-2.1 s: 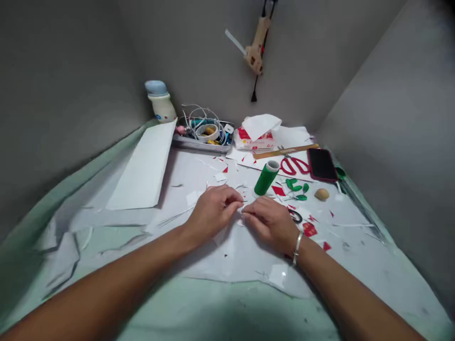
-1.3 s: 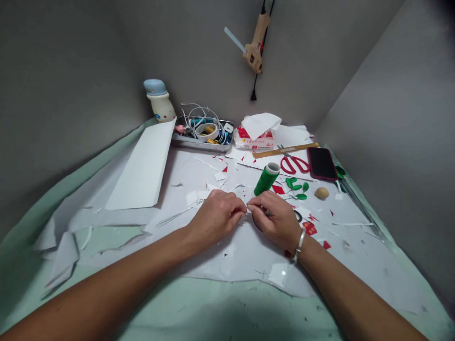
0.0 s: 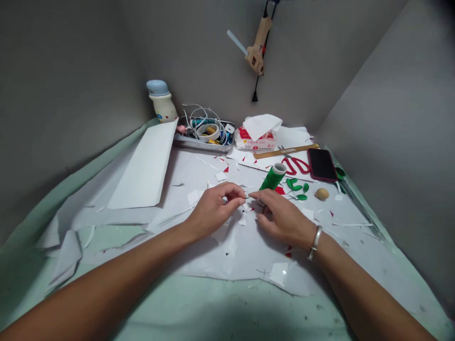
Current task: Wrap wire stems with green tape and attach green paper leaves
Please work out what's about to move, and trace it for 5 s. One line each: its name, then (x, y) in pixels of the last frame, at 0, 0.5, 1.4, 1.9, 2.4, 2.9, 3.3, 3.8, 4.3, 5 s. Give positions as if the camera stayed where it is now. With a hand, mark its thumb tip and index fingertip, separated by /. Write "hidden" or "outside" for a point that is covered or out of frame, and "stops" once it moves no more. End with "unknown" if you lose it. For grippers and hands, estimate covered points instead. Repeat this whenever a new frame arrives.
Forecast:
thin wire stem with coiled end: (247, 197) (248, 202) (248, 202) (251, 205) (251, 206) (244, 204) (247, 207) (244, 206) (251, 203) (251, 201)
left hand: (243, 200)/(244, 200) (243, 203)/(247, 204) (243, 204)/(246, 207) (247, 208)/(248, 210) (249, 213)/(249, 214) (239, 203)/(243, 205) (245, 212)/(247, 215) (239, 204)/(243, 207) (246, 206)/(249, 208) (248, 209)/(249, 203)
right hand: (262, 215)/(249, 197) (252, 208)/(250, 187) (252, 208)/(250, 211) (253, 206)/(247, 208) (254, 204)/(248, 202) (248, 212)/(241, 211) (253, 205)/(248, 209) (248, 213)/(243, 214) (254, 204)/(251, 200) (253, 202)/(247, 203)

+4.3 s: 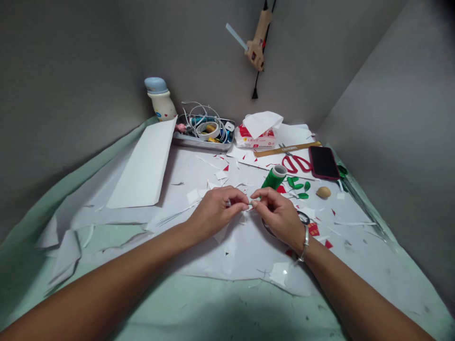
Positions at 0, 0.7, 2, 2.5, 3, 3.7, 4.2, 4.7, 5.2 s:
thin wire stem with coiled end: (251, 202) (251, 200) (247, 201) (244, 200) (242, 205) (246, 202) (252, 207) (247, 206) (244, 204)
left hand: (246, 205)/(249, 207) (248, 208)/(249, 202) (241, 205)/(245, 205) (239, 198)/(241, 200) (235, 201)/(241, 203) (241, 202)/(248, 203) (246, 213)/(254, 215) (241, 209)/(246, 211) (239, 201)/(243, 203)
right hand: (254, 203)/(250, 199) (253, 201)/(247, 202) (250, 203)/(246, 205) (248, 209)/(241, 208) (246, 219)/(242, 220) (250, 212)/(244, 214) (256, 203)/(249, 207) (252, 209)/(248, 212) (249, 214)/(246, 217)

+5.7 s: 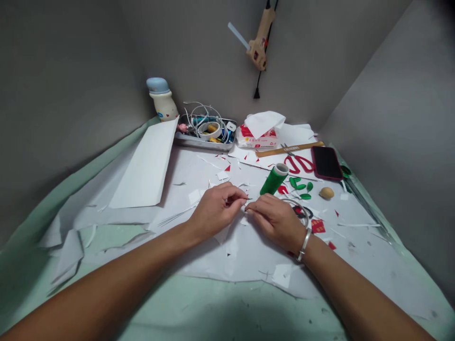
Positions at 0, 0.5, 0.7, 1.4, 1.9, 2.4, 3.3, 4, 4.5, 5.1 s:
left hand: (242, 200)/(247, 202) (246, 207)/(250, 209) (241, 201)/(245, 203) (241, 200)/(245, 203) (245, 205)/(250, 206) (247, 210)/(253, 213) (240, 200)/(245, 202) (241, 205)/(246, 207) (241, 201)/(246, 203) (240, 200)/(245, 201)
right hand: (251, 213)/(247, 215) (255, 206)/(251, 210) (251, 214)/(248, 217) (250, 215)/(246, 218) (253, 209)/(249, 213) (256, 204)/(251, 208) (250, 215)/(246, 217) stops

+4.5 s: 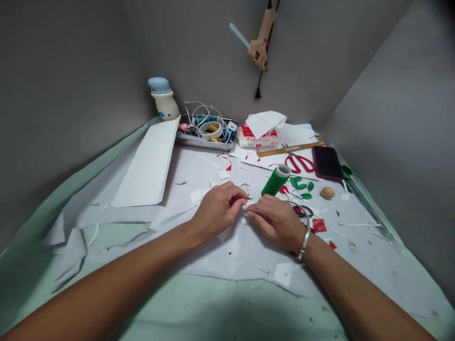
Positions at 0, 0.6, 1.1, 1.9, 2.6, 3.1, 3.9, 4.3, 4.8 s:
left hand: (243, 200)/(247, 202) (241, 199)/(246, 200) (245, 200)/(249, 203) (241, 205)/(245, 207) (244, 209)/(249, 211) (242, 201)/(245, 203) (244, 209)/(248, 211) (243, 199)/(246, 201) (246, 202)/(250, 205)

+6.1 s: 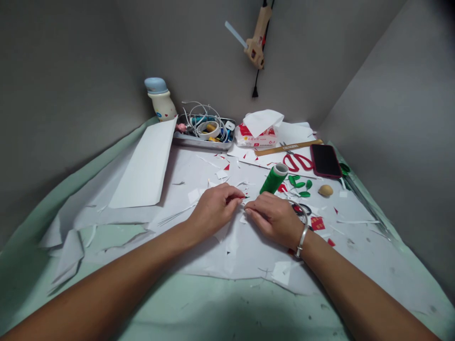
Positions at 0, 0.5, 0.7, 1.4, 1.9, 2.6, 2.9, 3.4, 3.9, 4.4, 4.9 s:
left hand: (239, 200)/(245, 200) (244, 208)/(251, 210) (242, 201)/(248, 202) (241, 199)/(245, 201) (243, 206)/(250, 207) (242, 200)/(247, 202) (240, 206)/(245, 208) (239, 198)/(243, 199) (245, 207)/(250, 209) (241, 209)/(245, 211) (239, 199)/(244, 201)
right hand: (250, 211)/(247, 215) (253, 200)/(248, 205) (251, 205)/(246, 209) (250, 209)/(246, 213) (253, 204)/(249, 208) (251, 207)/(247, 210) (251, 208)/(246, 211) (250, 212)/(246, 215) (254, 203)/(249, 207) (252, 208)/(248, 210) (249, 212)/(246, 215)

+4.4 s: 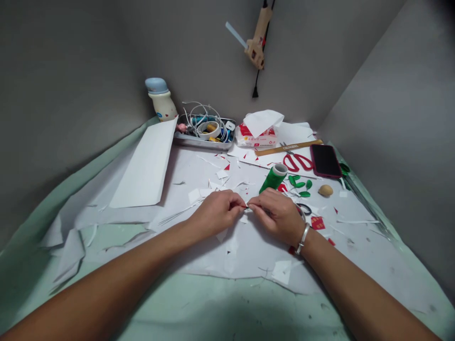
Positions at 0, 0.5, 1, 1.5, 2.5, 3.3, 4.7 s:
left hand: (241, 209)/(245, 211) (239, 199)/(244, 200) (242, 200)/(246, 202) (245, 208)/(250, 209) (240, 206)/(246, 209) (244, 210)/(250, 212) (246, 206)/(251, 208)

